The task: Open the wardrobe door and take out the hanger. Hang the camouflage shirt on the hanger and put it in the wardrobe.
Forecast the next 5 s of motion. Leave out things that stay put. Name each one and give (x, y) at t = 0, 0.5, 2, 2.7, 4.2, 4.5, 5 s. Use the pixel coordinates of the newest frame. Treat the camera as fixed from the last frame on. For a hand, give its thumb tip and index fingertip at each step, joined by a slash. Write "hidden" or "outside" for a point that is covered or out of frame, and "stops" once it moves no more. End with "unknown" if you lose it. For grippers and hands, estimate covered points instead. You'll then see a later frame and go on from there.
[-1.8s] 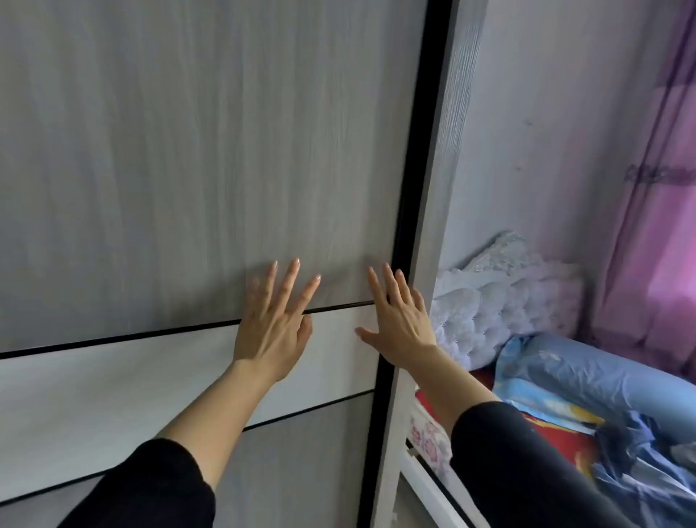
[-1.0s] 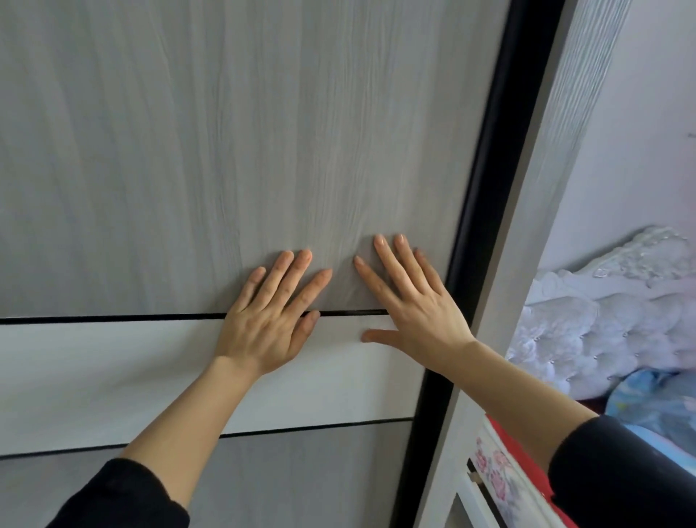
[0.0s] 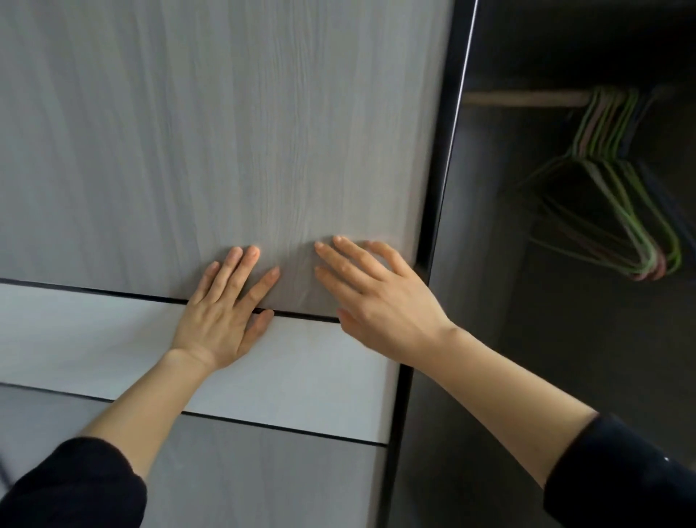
gray sliding wardrobe door: (207, 256) (15, 233) hidden hidden hidden hidden hidden
light green wire hanger: (582, 201) (582, 201) (582, 201) (567, 222) hidden hidden hidden
left hand: (271, 304)/(275, 261) (172, 304)/(134, 258) (439, 197)/(437, 150) (466, 136)/(484, 85) outside unknown
right hand: (349, 299)/(328, 262) (186, 258)/(162, 221) (499, 207)/(500, 188) (573, 163)/(575, 159) unknown

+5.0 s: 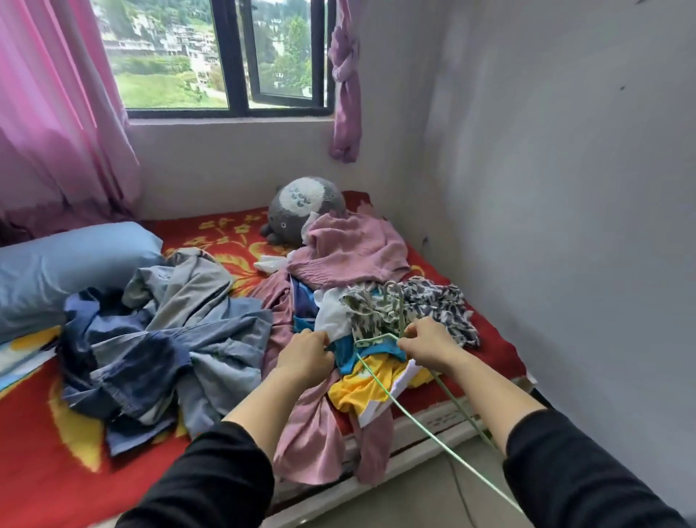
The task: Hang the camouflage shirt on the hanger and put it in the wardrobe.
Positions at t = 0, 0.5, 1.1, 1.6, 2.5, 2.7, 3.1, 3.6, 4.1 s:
light green wire hanger: (408, 376) (469, 307) (477, 304) (464, 296) (397, 147) (379, 121) (389, 157) (405, 172) (408, 194)
camouflage shirt: (411, 308) (411, 308) (415, 308) (421, 283) (371, 185) (357, 171) (372, 204) (391, 211) (358, 240)
left hand: (326, 350)/(327, 342) (400, 295)/(398, 292) (422, 315)/(411, 302) (426, 273)/(430, 276) (338, 106)/(337, 106) (343, 92)/(340, 105) (337, 177)/(338, 178) (385, 160)/(381, 160) (332, 170)/(336, 180)
right hand: (404, 344)/(413, 352) (458, 280)/(467, 283) (473, 283)/(472, 285) (447, 290)/(440, 274) (381, 115)/(378, 117) (371, 97)/(368, 97) (380, 143)/(377, 141) (395, 151)/(388, 154) (414, 162)/(411, 165)

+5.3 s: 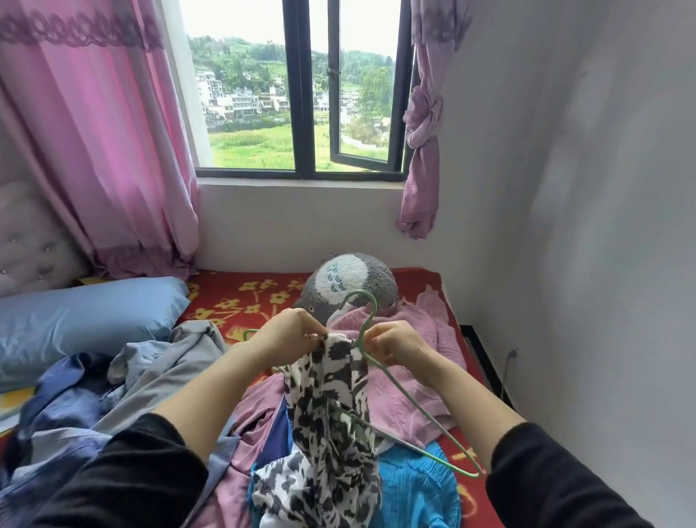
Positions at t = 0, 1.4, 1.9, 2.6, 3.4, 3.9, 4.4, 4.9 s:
light green wire hanger: (375, 386) (290, 333) (290, 332) (193, 307) hidden hidden hidden hidden
camouflage shirt: (326, 435) (317, 403) (307, 403) (245, 380) hidden hidden hidden hidden
left hand: (320, 341)/(332, 337) (247, 313)/(251, 310) (233, 327)/(244, 317) (134, 295)/(145, 284) unknown
right hand: (378, 354)/(361, 351) (426, 350)/(424, 339) (392, 328)/(387, 330) (228, 273)/(227, 248) unknown

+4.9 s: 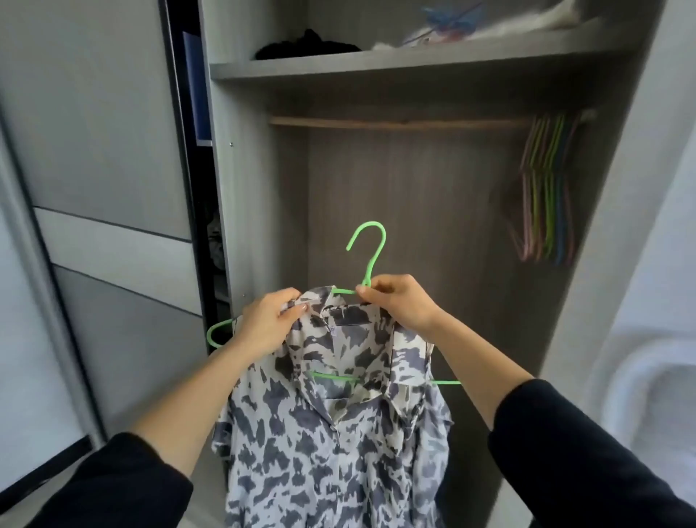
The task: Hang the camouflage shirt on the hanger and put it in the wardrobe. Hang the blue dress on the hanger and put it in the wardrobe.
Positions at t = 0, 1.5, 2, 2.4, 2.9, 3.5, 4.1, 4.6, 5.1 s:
light green wire hanger: (359, 321) (309, 161) (265, 165) (263, 172) (266, 164) hidden hidden hidden hidden
camouflage shirt: (337, 425) (299, 193) (265, 197) (265, 201) (265, 185) hidden hidden hidden hidden
pink wire hanger: hidden hidden hidden hidden (473, 184) (489, 189) (475, 169) (439, 231) (478, 481)
left hand: (306, 305)/(301, 314) (278, 124)/(279, 112) (271, 116)/(276, 104) (277, 122)/(282, 111) (359, 136)/(366, 114) (411, 140)/(419, 121) (411, 139)/(419, 119) (420, 191)/(432, 166) (476, 376)/(503, 377)
right hand: (358, 289)/(367, 306) (316, 129)/(320, 133) (283, 153)/(277, 156) (287, 157)/(288, 155) (379, 169)/(388, 166) (510, 174)/(523, 160) (486, 142)/(489, 155) (464, 203)/(457, 218) (497, 430)/(493, 451)

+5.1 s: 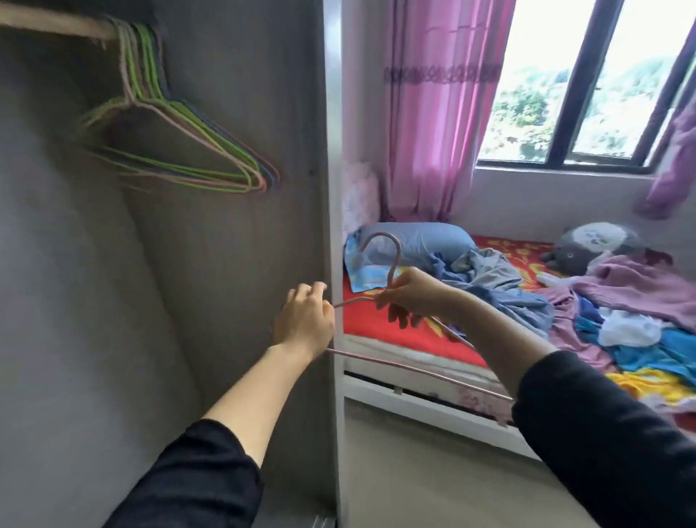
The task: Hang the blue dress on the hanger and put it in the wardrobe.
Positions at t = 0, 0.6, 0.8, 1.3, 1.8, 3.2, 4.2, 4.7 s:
pink wire hanger: (397, 332) outside outside outside outside outside outside outside
blue dress: (658, 354) (658, 354) (658, 354) (658, 354) (658, 354) (693, 303) (678, 258) (671, 264)
left hand: (322, 298)/(323, 284) (628, 328)/(614, 321) (673, 328)/(660, 324) (663, 301)/(655, 302) (668, 327)/(659, 329) (678, 274)/(658, 277) (664, 177)/(670, 178) (666, 183)/(669, 180)
right hand: (379, 300)/(384, 312) outside outside outside outside outside outside outside

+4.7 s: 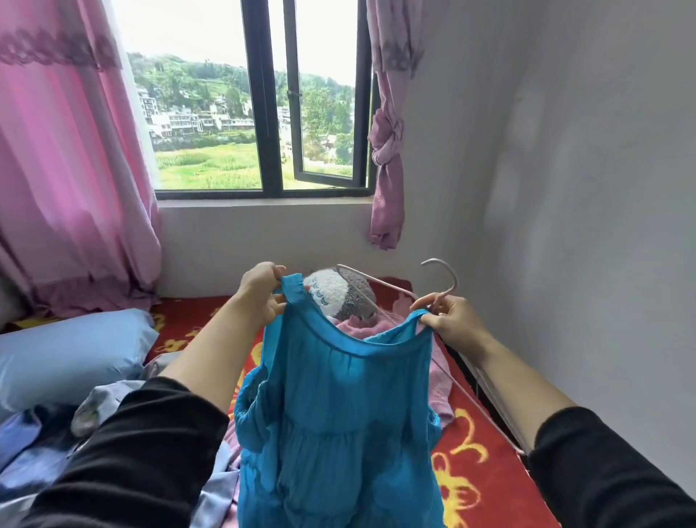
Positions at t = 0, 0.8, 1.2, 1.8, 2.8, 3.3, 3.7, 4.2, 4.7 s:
pink wire hanger: (435, 343) (412, 355) (367, 342) (350, 318) (324, 336) (320, 338) (298, 308) (210, 264) hidden
blue dress: (343, 419) (331, 426) (339, 444) (348, 434) (346, 443) (344, 445) (323, 411) (282, 395) outside
left hand: (282, 280)/(288, 271) (289, 296)/(288, 296) (337, 324)/(336, 331) (310, 311)/(311, 321) (313, 318)/(308, 331) (304, 319)/(302, 330) (278, 292)/(278, 304) (104, 308)/(123, 284) unknown
right hand: (420, 316)/(411, 312) (404, 332)/(395, 327) (376, 325)/(367, 323) (438, 344)/(437, 341) (455, 354)/(445, 349) (412, 324)/(414, 323) (347, 289)/(354, 297) (287, 220)/(286, 234) outside

